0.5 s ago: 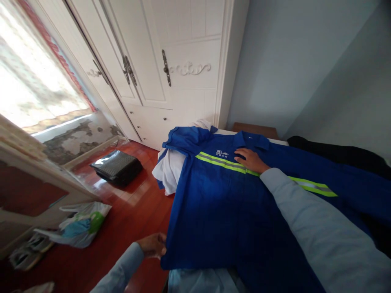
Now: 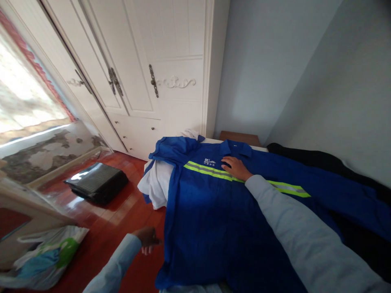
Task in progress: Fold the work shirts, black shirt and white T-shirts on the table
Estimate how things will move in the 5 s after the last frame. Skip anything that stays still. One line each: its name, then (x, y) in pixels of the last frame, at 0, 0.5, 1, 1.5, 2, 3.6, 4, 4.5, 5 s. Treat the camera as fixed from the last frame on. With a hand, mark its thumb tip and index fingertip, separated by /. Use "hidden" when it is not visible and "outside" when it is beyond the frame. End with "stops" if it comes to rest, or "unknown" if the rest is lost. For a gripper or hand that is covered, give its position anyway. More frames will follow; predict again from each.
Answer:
blue work shirt with reflective stripe: (231, 208) (232, 200) (224, 198) (225, 195) (225, 195) (231, 199) stops
left hand: (169, 247)/(152, 250) (240, 176)/(243, 172) (249, 166)/(242, 155) (246, 160)/(242, 150) (245, 163)/(244, 157) (241, 160)/(241, 161) (274, 187)/(268, 173) (273, 189)/(268, 175) (274, 192)/(267, 175)
right hand: (223, 166)/(221, 161) (235, 174)/(231, 165) (373, 191)/(390, 197) (354, 184)/(360, 187) (361, 176)/(362, 176) (283, 200)/(273, 188) (285, 197)/(276, 182) (317, 221)/(303, 208) (314, 213)/(307, 211)

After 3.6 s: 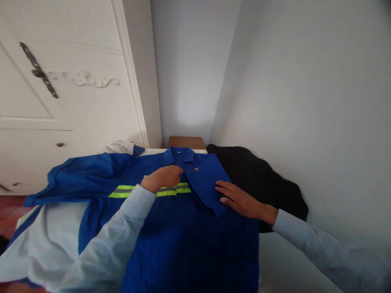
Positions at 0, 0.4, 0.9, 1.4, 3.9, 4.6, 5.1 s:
left hand: (182, 170)/(183, 170) (213, 189)/(209, 175) (213, 191)/(208, 177) (214, 194)/(208, 178) (57, 175)/(45, 180) (154, 231)/(156, 206) (102, 222)/(119, 212)
right hand: (220, 200)/(213, 190) (221, 198)/(214, 184) (243, 209)/(235, 200) (241, 202)/(237, 202) (207, 169)/(209, 162) (173, 168)/(168, 166) (174, 180)/(171, 170)

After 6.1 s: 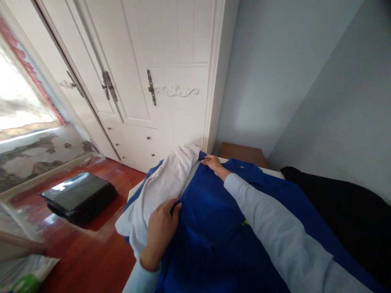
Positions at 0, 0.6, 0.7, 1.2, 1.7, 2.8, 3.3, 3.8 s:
blue work shirt with reflective stripe: (241, 244) (245, 247) (243, 245) (240, 231) (240, 242) (242, 246) (245, 248) (246, 251)
left hand: (179, 203)/(180, 200) (224, 214)/(217, 190) (227, 213)/(221, 190) (229, 198)/(224, 180) (249, 220)/(246, 196) (181, 195)/(185, 191) (174, 189)/(178, 187) (190, 214)/(197, 211)
right hand: (201, 162)/(202, 158) (238, 189)/(238, 173) (249, 192)/(251, 177) (254, 180)/(256, 171) (237, 211)/(232, 190) (242, 210)/(236, 191) stops

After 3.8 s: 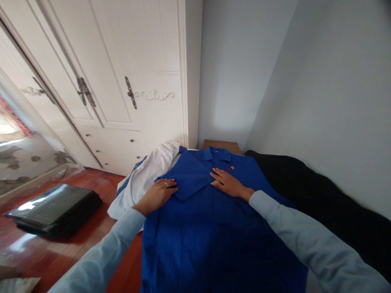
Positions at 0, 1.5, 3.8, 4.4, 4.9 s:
blue work shirt with reflective stripe: (215, 212) (216, 214) (218, 233) (218, 236) (221, 238)
left hand: (172, 193)/(178, 191) (143, 231)/(140, 225) outside/(119, 288) (113, 286)/(116, 260) (113, 240)/(109, 246)
right hand: (212, 184)/(209, 174) (255, 290)/(237, 264) outside/(348, 292) outside outside/(378, 287)

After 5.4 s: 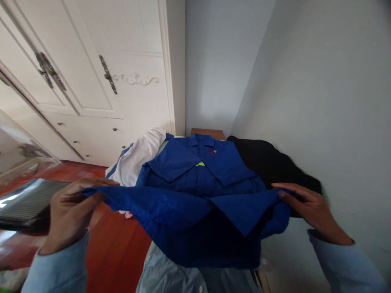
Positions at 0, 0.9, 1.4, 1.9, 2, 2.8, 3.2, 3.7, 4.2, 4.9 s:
left hand: (109, 190)/(106, 190) (156, 239)/(154, 221) (149, 221)/(148, 222) (150, 226)/(149, 225) (147, 230)/(147, 229) (178, 259)/(190, 251) (189, 244)/(182, 250) (196, 272)/(199, 252) (197, 273)/(200, 251) (150, 214)/(138, 205)
right hand: (278, 193)/(272, 188) (245, 248)/(242, 245) (266, 256)/(264, 258) (268, 263)/(274, 250) (267, 268)/(277, 255) (265, 271)/(260, 259) (268, 269)/(262, 264) (239, 268)/(230, 258) (220, 257)/(214, 255) (260, 250)/(268, 238)

